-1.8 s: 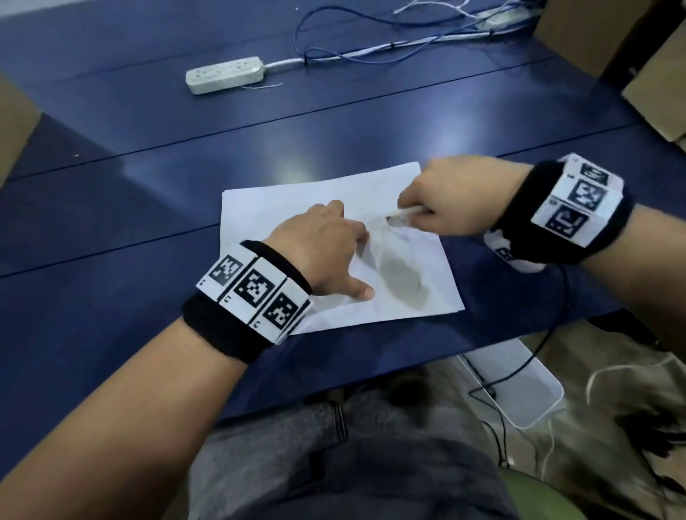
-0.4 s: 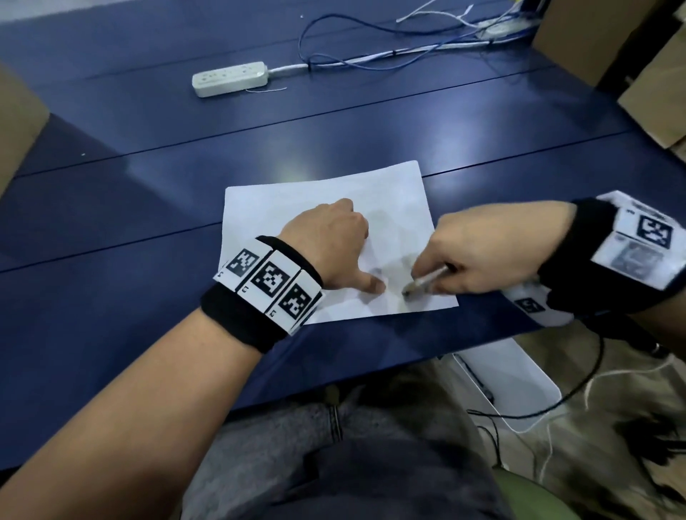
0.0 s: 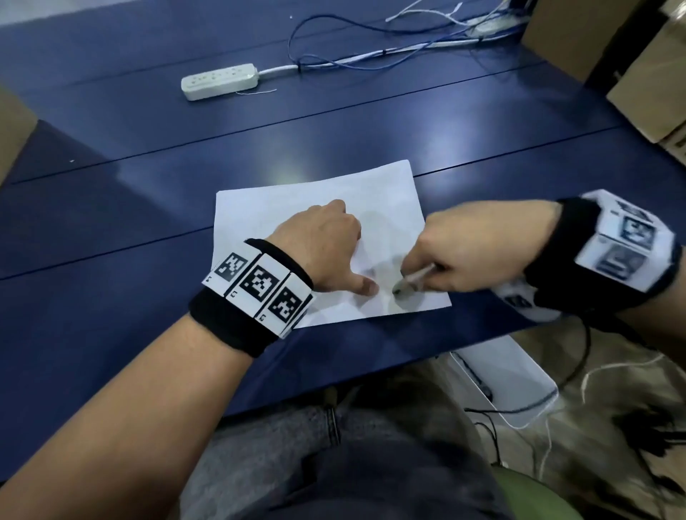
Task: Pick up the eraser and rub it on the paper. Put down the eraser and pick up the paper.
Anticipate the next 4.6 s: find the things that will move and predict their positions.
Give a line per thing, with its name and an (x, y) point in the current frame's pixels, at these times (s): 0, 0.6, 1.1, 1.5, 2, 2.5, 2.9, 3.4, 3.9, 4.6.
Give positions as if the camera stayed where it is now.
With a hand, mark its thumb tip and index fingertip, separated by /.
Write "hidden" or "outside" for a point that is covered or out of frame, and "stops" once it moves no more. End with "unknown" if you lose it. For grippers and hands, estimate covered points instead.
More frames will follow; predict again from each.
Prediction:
white eraser: (414, 280) (404, 233) (422, 287) (423, 280) (411, 238) (407, 227) (407, 224) (418, 280) (429, 289) (465, 193)
left hand: (380, 289)/(345, 254) (383, 295)/(347, 253) (385, 298)/(345, 253) (385, 298)/(347, 252) (385, 296)/(348, 255) (384, 296)/(346, 256) (384, 297)/(347, 255) (383, 298)/(346, 253) (384, 297)/(347, 252) (258, 237)/(233, 227)
right hand: (418, 290)/(419, 292) (407, 239)/(423, 240) (432, 298)/(429, 299) (430, 288)/(437, 284) (415, 242)/(427, 243) (408, 234)/(436, 231) (411, 229)/(423, 231) (424, 287)/(424, 286) (437, 297)/(423, 292) (488, 208)/(499, 208)

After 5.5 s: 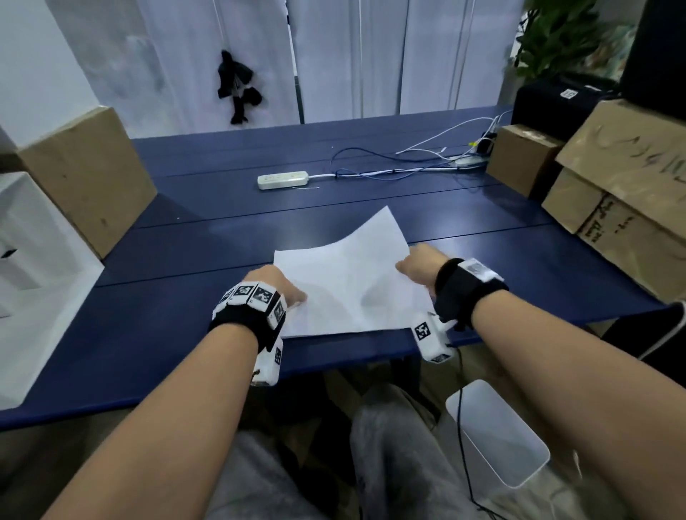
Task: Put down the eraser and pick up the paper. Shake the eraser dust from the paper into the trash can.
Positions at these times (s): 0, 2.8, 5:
white sheet of paper: (348, 287) (463, 417) (456, 411)
left hand: (301, 297)/(279, 297) (426, 413)/(415, 413) (424, 394)/(409, 387)
right hand: (404, 269)/(400, 276) (474, 389)/(474, 404) (482, 393)/(469, 389)

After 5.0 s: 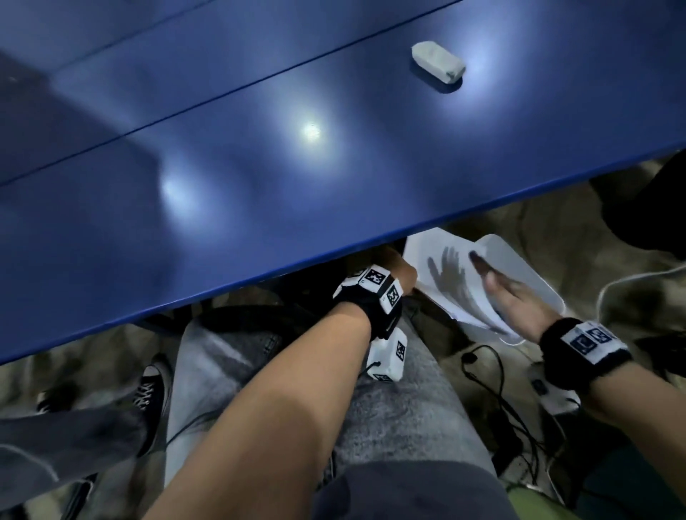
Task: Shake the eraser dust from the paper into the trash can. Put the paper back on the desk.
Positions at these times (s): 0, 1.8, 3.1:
white sheet of paper: (452, 281) (456, 279) (258, 119)
left hand: (407, 272)/(391, 263) (418, 272)/(410, 267) (162, 115)/(136, 128)
right hand: (481, 268)/(468, 258) (484, 264)/(473, 256) (326, 26)/(348, 30)

